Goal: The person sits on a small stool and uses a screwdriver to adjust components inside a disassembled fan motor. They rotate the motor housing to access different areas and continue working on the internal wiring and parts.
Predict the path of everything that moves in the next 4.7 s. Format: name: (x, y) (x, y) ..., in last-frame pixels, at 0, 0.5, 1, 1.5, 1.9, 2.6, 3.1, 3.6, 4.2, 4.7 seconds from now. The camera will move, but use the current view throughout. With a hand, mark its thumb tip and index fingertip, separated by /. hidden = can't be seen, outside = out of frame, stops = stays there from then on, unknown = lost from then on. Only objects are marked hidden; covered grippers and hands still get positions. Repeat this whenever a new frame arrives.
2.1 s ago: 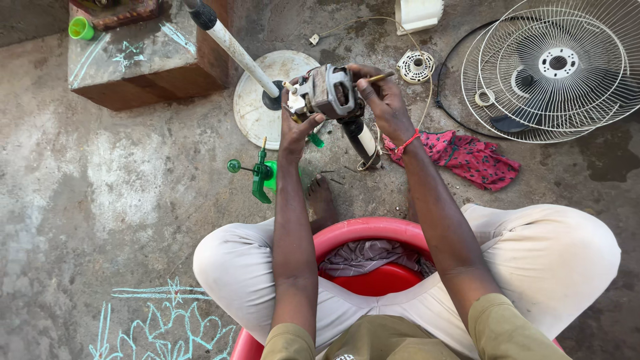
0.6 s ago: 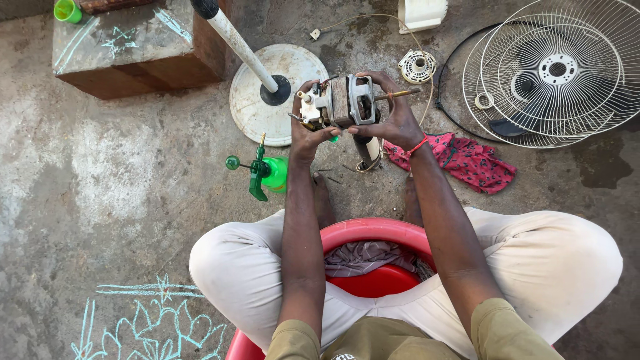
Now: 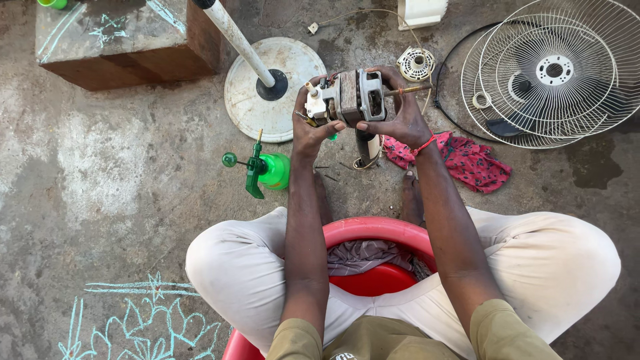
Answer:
fan motor with attached control column: (348, 99) (350, 98) (354, 98) (354, 96) (354, 95) (351, 85) (358, 84) (356, 85) (349, 82) (343, 96)
green and yellow screwdriver: (331, 135) (326, 136) (323, 140) (328, 138) (329, 140) (328, 149) (328, 154) (329, 158) (320, 116) (321, 139)
left hand: (343, 125)/(323, 77) (342, 121)/(325, 77) (345, 119)/(327, 78) (345, 123)/(324, 75) (342, 113)/(322, 77) (342, 96)/(316, 77) (361, 99)/(322, 84) (352, 100)/(317, 84) (355, 101)/(311, 84) (326, 112)/(306, 82)
right hand: (360, 129)/(371, 70) (360, 128)/(369, 72) (366, 129)/(373, 70) (398, 120)/(383, 66) (365, 129)/(365, 103) (360, 113)/(373, 98) (360, 115)/(375, 91) (368, 120)/(368, 95) (348, 115)/(369, 94) (353, 134)/(357, 100)

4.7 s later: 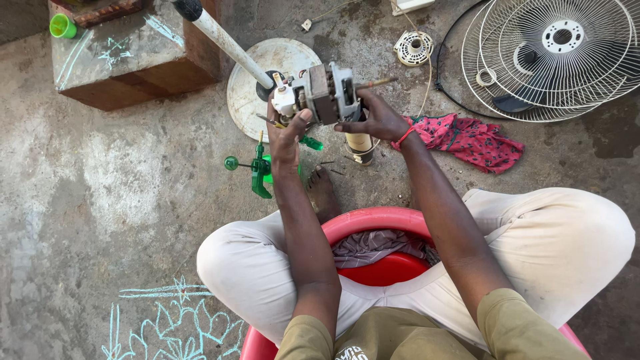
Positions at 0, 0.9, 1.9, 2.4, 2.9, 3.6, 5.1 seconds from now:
fan motor with attached control column: (324, 95) (330, 104) (327, 114) (314, 87) (318, 74) (325, 81) (349, 83)
green and yellow screwdriver: (306, 140) (309, 142) (319, 142) (319, 130) (328, 130) (324, 129) (310, 142)
left hand: (307, 113)/(286, 86) (311, 120)/(291, 89) (293, 115)/(304, 86) (275, 90)/(300, 86) (294, 93)/(288, 83) (304, 104)/(283, 90) (325, 122)/(309, 95)
right hand: (339, 131)/(341, 96) (390, 77)/(383, 40) (337, 129)/(358, 94) (343, 112)/(334, 68) (330, 107)/(347, 59) (338, 107)/(347, 60) (366, 99)/(363, 64)

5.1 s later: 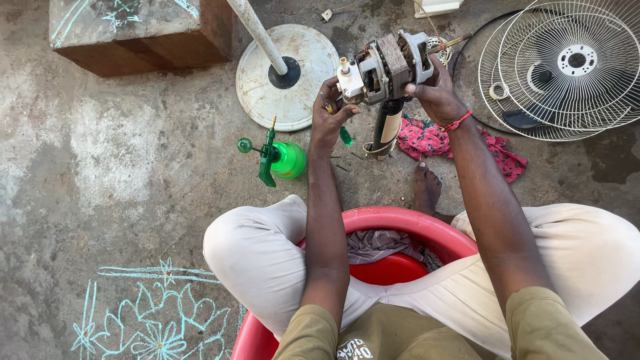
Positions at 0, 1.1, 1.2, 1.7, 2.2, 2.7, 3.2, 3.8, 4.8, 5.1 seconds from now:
fan motor with attached control column: (392, 70) (428, 57) (446, 55) (458, 105) (449, 125) (439, 148) (435, 160) (426, 163) stops
green and yellow screwdriver: (340, 127) (365, 115) (370, 115) (380, 118) (328, 161) (344, 171) (378, 155) (394, 147) (414, 145) (417, 143)
left hand: (361, 108)/(347, 78) (387, 100)/(377, 94) (390, 103)/(379, 95) (384, 119)/(390, 109) (360, 133)/(359, 119) (377, 155)/(378, 150) (376, 159)/(373, 155) (391, 155)/(393, 145) (409, 155)/(409, 144) (412, 152)/(412, 142)
right hand: (409, 89)/(408, 53) (441, 64)/(445, 47) (472, 51)/(461, 42) (510, 85)/(488, 77) (500, 110)/(484, 104) (489, 123)/(473, 127) (480, 138)/(455, 144) (458, 151)/(454, 174) (442, 157)/(469, 147) (444, 144)/(471, 129)

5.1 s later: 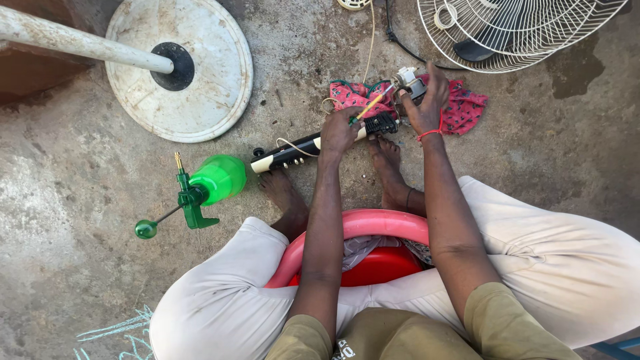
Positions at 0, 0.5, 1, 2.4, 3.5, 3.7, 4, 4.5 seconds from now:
left hand: (364, 124)/(361, 108) (363, 126)/(361, 111) (364, 127)/(362, 113) (355, 124)/(359, 111) (358, 113)/(352, 113) (357, 111)/(357, 117) (359, 121)/(351, 109) (351, 118)/(350, 112)
right hand: (401, 93)/(431, 63) (389, 102)/(401, 79) stops

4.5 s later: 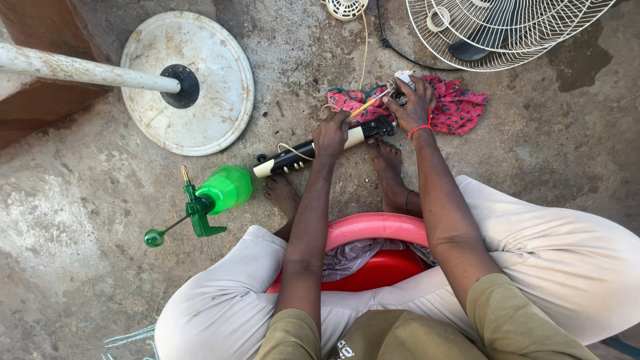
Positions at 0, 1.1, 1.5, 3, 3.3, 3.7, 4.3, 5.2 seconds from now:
green and yellow screwdriver: (358, 111) (353, 110) (355, 112) (356, 113) (357, 111) (358, 113) (361, 112) (332, 138)
left hand: (350, 120)/(348, 114) (346, 122)/(334, 121) (350, 121)/(337, 121) (345, 113)/(341, 125) (349, 120)/(339, 124) (352, 119)/(345, 124) (354, 121)/(353, 112) (386, 108)/(384, 109)

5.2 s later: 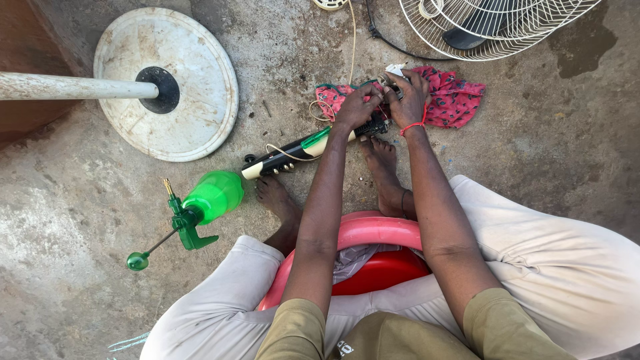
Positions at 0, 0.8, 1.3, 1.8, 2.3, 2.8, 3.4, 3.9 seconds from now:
fan motor with attached control column: (374, 123) (370, 121) (372, 122) (374, 122) (379, 96) (367, 71) (347, 94) (291, 100)
green and yellow screwdriver: (326, 134) (328, 137) (328, 136) (319, 143) (311, 149) (299, 158) (241, 128) (302, 151)
left hand: (380, 99)/(378, 101) (380, 75)/(380, 77) (376, 75)/(375, 77) (368, 89)/(364, 89) (369, 84)/(372, 87) (265, 110)/(276, 107) (222, 118)/(235, 117) (281, 113)/(286, 111)
right hand: (385, 92)/(388, 77) (385, 91)/(395, 81) (387, 92)/(394, 83) (387, 95)/(424, 63) (389, 84)/(413, 47) (358, 99)/(367, 52) (357, 117)/(322, 100) (316, 117)/(270, 105)

